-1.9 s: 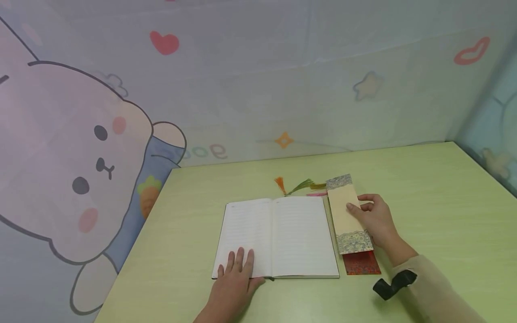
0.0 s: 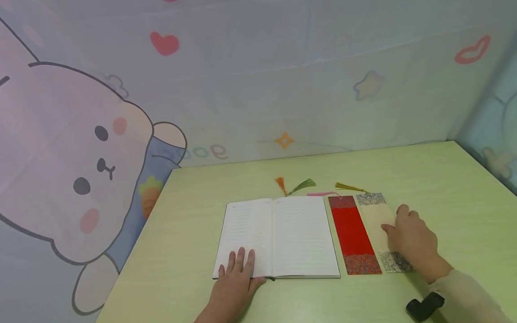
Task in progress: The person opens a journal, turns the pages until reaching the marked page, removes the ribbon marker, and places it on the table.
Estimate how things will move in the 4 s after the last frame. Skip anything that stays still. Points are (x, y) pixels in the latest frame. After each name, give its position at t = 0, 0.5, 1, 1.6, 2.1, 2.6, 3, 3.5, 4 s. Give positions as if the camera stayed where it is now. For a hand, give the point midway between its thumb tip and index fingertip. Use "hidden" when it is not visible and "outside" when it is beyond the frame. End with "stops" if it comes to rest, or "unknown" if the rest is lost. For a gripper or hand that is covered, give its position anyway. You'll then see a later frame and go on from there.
right hand: (381, 222) (375, 217) (358, 216) (336, 232) (325, 251) (325, 266) (323, 261) stops

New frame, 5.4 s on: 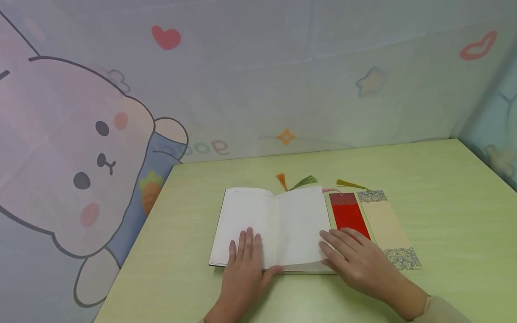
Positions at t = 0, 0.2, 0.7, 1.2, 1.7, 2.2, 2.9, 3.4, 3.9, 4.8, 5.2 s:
left hand: (267, 245) (265, 244) (259, 241) (252, 241) (256, 236) (258, 245) (262, 250) (264, 249) (262, 249) (260, 245) (251, 240)
right hand: (314, 247) (315, 246) (316, 253) (322, 260) (322, 259) (322, 259) (319, 260) (316, 259) (314, 254) (317, 249) (317, 249)

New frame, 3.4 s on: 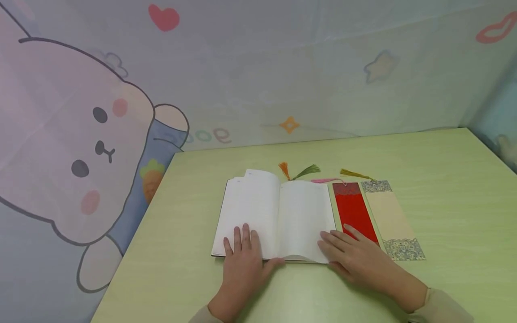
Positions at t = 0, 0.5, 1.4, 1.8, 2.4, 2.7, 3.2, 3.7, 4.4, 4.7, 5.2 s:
left hand: (266, 240) (264, 239) (262, 235) (252, 231) (249, 229) (256, 233) (258, 236) (260, 237) (264, 239) stops
right hand: (318, 249) (316, 245) (320, 240) (320, 240) (322, 242) (323, 243) (325, 244) (325, 241) (322, 238) (318, 235) (312, 237)

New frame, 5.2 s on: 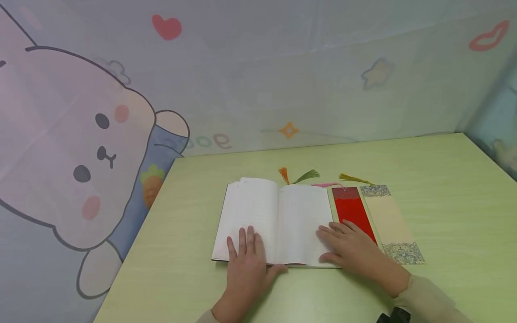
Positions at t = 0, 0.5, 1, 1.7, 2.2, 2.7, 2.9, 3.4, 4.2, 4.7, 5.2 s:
red bookmark with gold ends and orange tassel: hidden (290, 226) (290, 226) (290, 226) (290, 226) (290, 226) (290, 226) (290, 225) (298, 220) (307, 223) (319, 218)
left hand: (269, 244) (267, 243) (262, 235) (255, 234) (257, 241) (256, 245) stops
right hand: (312, 241) (314, 234) (323, 228) (317, 231) (303, 225) (296, 219) (295, 218) (293, 213) (296, 205) (307, 205) (319, 201)

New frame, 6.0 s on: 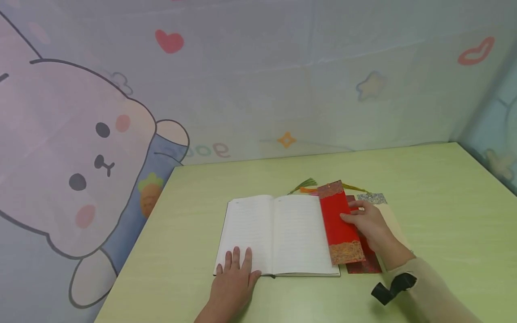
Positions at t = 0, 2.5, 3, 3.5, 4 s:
red bookmark with gold ends and orange tassel: (340, 222) (411, 223) (420, 226) stops
right hand: (337, 205) (406, 207) (414, 210) (417, 217) (401, 221)

